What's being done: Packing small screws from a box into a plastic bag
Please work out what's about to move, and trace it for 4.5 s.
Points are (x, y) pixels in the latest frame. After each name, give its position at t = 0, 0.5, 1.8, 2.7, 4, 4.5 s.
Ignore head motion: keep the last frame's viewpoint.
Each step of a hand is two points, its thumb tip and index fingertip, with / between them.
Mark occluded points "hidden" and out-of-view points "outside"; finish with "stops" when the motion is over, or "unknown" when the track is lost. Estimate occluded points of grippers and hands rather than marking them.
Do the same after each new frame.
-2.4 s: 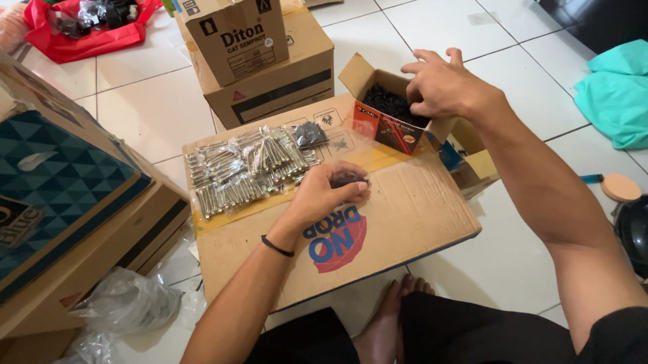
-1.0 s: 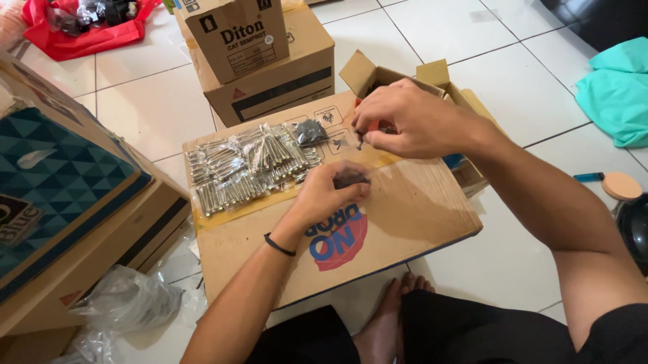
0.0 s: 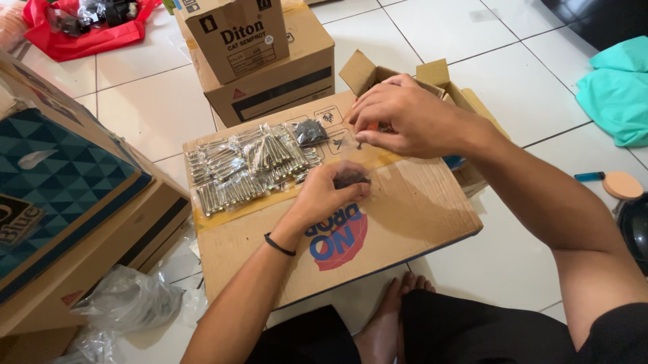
left hand: (370, 192)/(372, 176) (370, 188)/(373, 175) (369, 186)/(370, 176) (368, 189)/(370, 181) (372, 186)/(370, 191) (372, 189)/(374, 185)
right hand: (358, 140)/(362, 139) (368, 160)/(374, 156) (410, 108)/(418, 100) (414, 117)/(416, 118) (363, 183)/(353, 175) (379, 122)/(375, 120)

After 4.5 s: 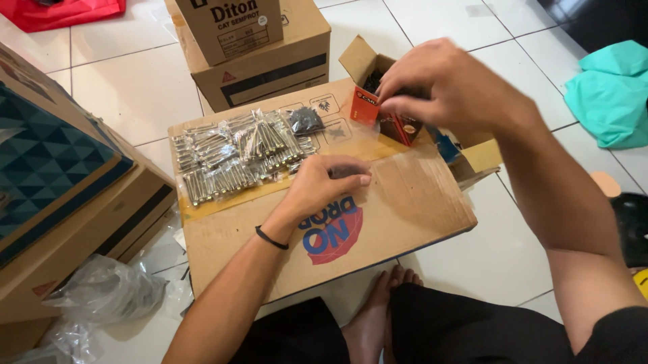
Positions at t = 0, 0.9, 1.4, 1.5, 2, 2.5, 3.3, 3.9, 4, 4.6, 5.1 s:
small clear plastic bag of black screws: (345, 169) (332, 202) (324, 214) (327, 219) (332, 218) (334, 216) (328, 219) (324, 221) (325, 222) (326, 219) (327, 216)
left hand: (369, 180)/(371, 175) (353, 212)/(353, 199) (347, 221)/(347, 212) (350, 226)/(349, 217) (352, 230)/(349, 222) (351, 230)/(350, 220) (347, 230)/(350, 219) (345, 232)/(345, 214) stops
right hand: (381, 109)/(377, 108) (421, 110)/(423, 99) (416, 105)/(422, 115) (420, 101)/(425, 107) (346, 194)/(350, 196) (336, 205)/(334, 201) (413, 93)/(410, 84) (396, 80)/(401, 73) (380, 103)/(381, 96) (338, 231)/(338, 224) (342, 137)/(348, 136)

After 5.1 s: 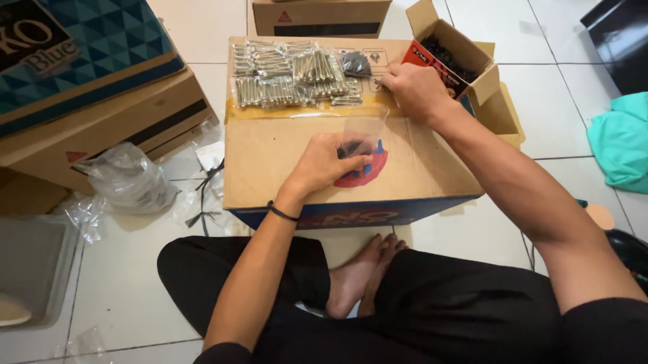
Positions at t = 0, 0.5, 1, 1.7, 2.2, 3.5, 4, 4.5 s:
right hand: (384, 87)/(389, 89) (375, 119)/(368, 112) (370, 127)/(365, 129) (373, 119)/(363, 127) (376, 146)/(368, 149) (359, 149)/(369, 156) (463, 36)/(467, 28) (451, 64)/(452, 58)

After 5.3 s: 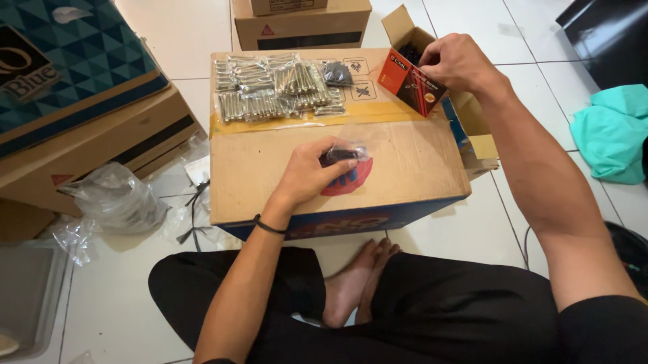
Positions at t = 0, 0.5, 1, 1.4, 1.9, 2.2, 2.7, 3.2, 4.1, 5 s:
right hand: (423, 69)/(425, 71) (400, 57)/(397, 60) (359, 139)/(357, 143) (363, 135)/(359, 134) (355, 148)/(361, 152) (351, 145)/(347, 152) (349, 147)/(349, 151) (348, 151)/(352, 157) (355, 143)/(362, 142) (429, 31)/(437, 39)

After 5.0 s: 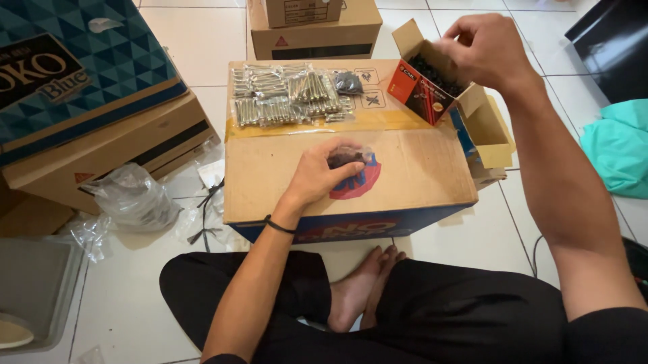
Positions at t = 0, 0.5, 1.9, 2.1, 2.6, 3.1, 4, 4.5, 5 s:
small black screw: hidden hidden hidden hidden (407, 81) (377, 115) hidden hidden hidden
right hand: (438, 43)/(445, 51) (442, 88)/(442, 70) (445, 80)/(439, 78) (453, 74)/(447, 75) (417, 79)/(415, 78) (385, 112)/(376, 113) (377, 143)/(367, 146) (392, 96)/(382, 84) (403, 57)/(414, 55)

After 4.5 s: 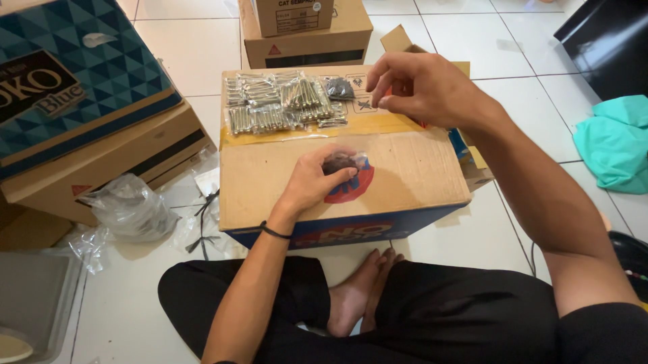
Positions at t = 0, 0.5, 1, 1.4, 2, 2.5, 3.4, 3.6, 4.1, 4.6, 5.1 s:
right hand: (383, 103)/(372, 91) (392, 64)/(403, 62) (435, 79)/(432, 72) (438, 85)/(429, 75) (442, 73)/(432, 62) (374, 109)/(365, 97) (375, 87)/(370, 88) (389, 66)/(399, 76) (442, 86)/(443, 82) (445, 80)/(448, 89) (435, 66)/(438, 70)

